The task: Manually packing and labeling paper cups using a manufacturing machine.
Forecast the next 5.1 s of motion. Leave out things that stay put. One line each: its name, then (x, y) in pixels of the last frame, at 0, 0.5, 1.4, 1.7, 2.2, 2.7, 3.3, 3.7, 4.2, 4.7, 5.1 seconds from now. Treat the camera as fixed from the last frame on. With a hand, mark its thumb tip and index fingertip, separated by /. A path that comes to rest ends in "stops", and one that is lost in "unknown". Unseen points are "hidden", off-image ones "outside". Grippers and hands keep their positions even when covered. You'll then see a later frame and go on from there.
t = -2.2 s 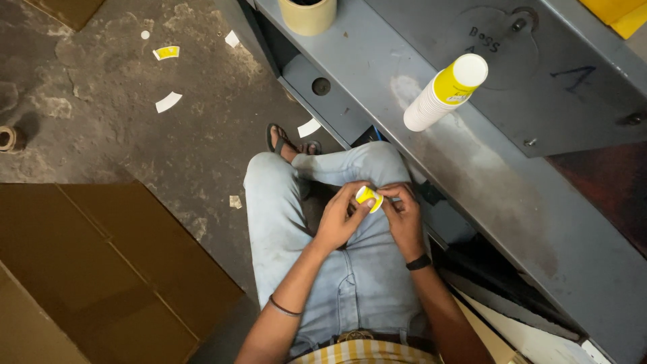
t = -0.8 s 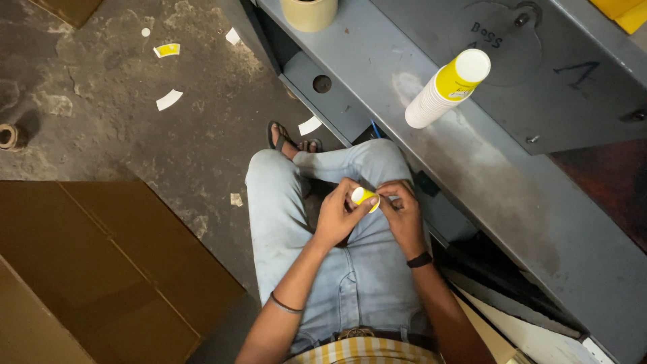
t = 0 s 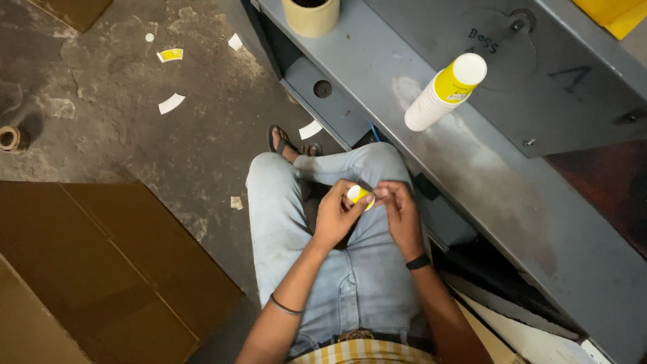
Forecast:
yellow and white paper cup: (361, 197) (367, 195) (367, 194) (370, 194) (373, 192) (381, 202) (377, 204) (376, 206) (377, 207) (378, 204) (368, 201)
left hand: (371, 199)/(359, 192) (370, 202)/(365, 183) (368, 208)/(360, 193) (370, 210)/(362, 191) (357, 201)/(355, 195) (364, 208)/(360, 205) (364, 213)/(356, 210) (366, 211)/(356, 209) (365, 210)/(356, 206) (362, 208)/(359, 206) (351, 205)/(350, 203)
right hand: (382, 192)/(380, 187) (383, 192)/(381, 193) (371, 201)/(379, 190) (369, 202)/(377, 188) (371, 201)/(379, 185) (375, 214)/(385, 197) (372, 216)/(383, 199) (376, 214)/(383, 201) (376, 212)/(382, 202) (380, 206)/(384, 201) (370, 209)/(375, 196)

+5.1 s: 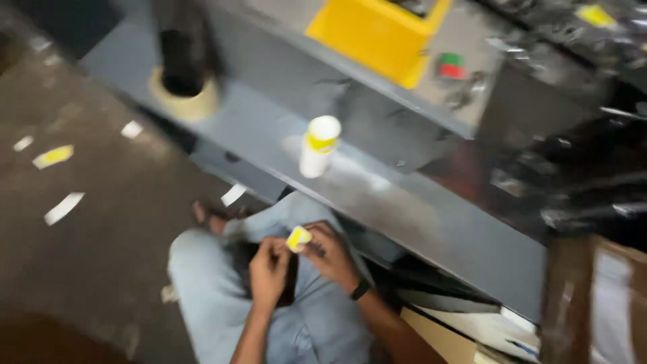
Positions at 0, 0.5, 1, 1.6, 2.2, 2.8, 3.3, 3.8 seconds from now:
left hand: (285, 249)/(284, 246) (284, 246)/(286, 238) (293, 248)/(282, 234) (300, 250)/(287, 238) (299, 253)/(288, 239) (293, 250)/(285, 231) stops
right hand: (300, 248)/(301, 234) (297, 247)/(299, 238) (300, 241)/(301, 232) (307, 234)/(305, 230) (308, 237)/(307, 224) (303, 246)/(305, 225) (305, 242)/(307, 224) (307, 237)/(307, 228)

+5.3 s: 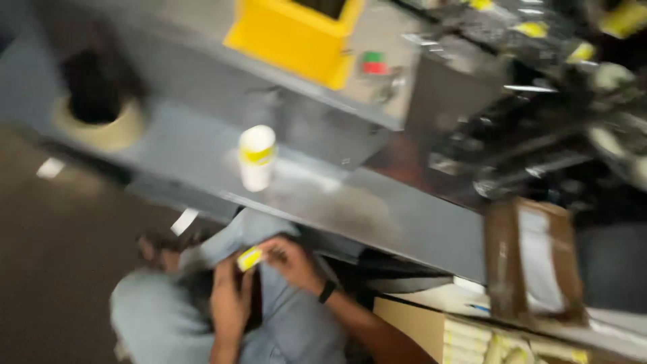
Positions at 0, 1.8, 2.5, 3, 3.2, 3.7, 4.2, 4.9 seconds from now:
yellow and white paper cup: (250, 258) (229, 264) (234, 274) hidden hidden hidden hidden hidden
stack of nested paper cups: hidden hidden (267, 246) (238, 252) (216, 286) (248, 266) (265, 260) (280, 180)
yellow and white paper cup: hidden hidden hidden hidden hidden hidden (226, 297) (222, 283)
left hand: (250, 269)/(239, 252) (219, 270)/(226, 262) (212, 272)/(234, 265) (206, 274)/(236, 256) (169, 282)/(198, 255) (213, 282)/(227, 271) (217, 284)/(249, 276) (229, 285)/(228, 268)

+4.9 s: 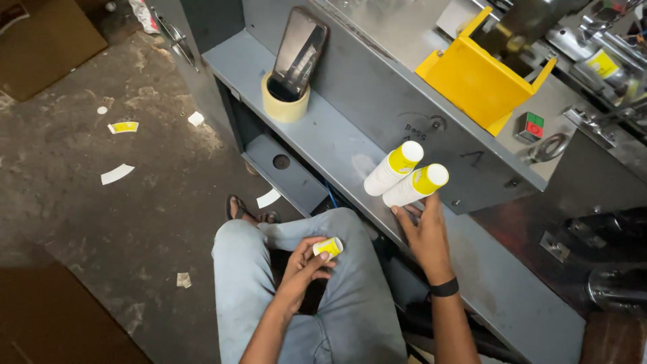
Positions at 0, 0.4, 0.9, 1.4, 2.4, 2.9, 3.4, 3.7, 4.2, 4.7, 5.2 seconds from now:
yellow and white paper cup: (328, 249) (326, 252) (327, 264) (327, 260) (325, 256) (460, 242) (508, 227) stops
yellow and white paper cup: hidden hidden (336, 259) (402, 215) hidden hidden hidden hidden hidden hidden hidden
clear plastic sleeve: hidden hidden hidden hidden hidden hidden hidden outside (630, 317) (392, 260) (366, 251)
left hand: (325, 255)/(327, 241) (322, 256)/(326, 241) (314, 258)/(330, 254) (315, 259)/(327, 253) (315, 254)/(324, 251) (314, 253)/(338, 252) (336, 281)/(339, 274) (330, 283)/(326, 279) (332, 299)/(329, 283) (354, 295)/(352, 278) (349, 296)/(336, 304)
right hand: (395, 208)/(418, 182) (396, 219)/(426, 196) (345, 258)/(354, 234) (402, 225)/(426, 209) (410, 217)/(449, 197) (446, 246)/(476, 236) (606, 286)/outside outside (597, 358)/(606, 363) (395, 278)/(408, 275) (367, 290)/(377, 285)

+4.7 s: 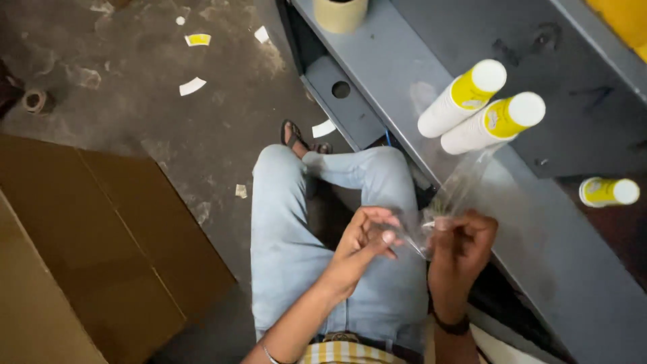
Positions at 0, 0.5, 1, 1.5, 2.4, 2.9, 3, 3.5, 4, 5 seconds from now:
stack of nested paper cups: (492, 123) (492, 123) (492, 123) (492, 123) (472, 168) (434, 262) (403, 256) (306, 212) hidden hidden
clear plastic sleeve: (440, 202) (410, 190) (371, 230) (406, 225) (485, 160) (436, 255) (415, 247) (302, 204) hidden hidden
left hand: (390, 234)/(391, 217) (385, 235)/(369, 241) (366, 222)/(362, 222) (390, 236)/(386, 228) (419, 211)/(431, 196) (432, 258)/(436, 243) (428, 249)/(435, 238) (273, 197)/(283, 184) (461, 341)/(470, 316) (391, 221)/(393, 222)
right hand: (439, 222)/(456, 221) (406, 232)/(418, 227) (379, 258)/(382, 263) (403, 244)/(412, 238) (441, 225)/(449, 217) (437, 242)/(440, 234) (460, 226)/(463, 214) (567, 265)/(590, 252) outside unknown

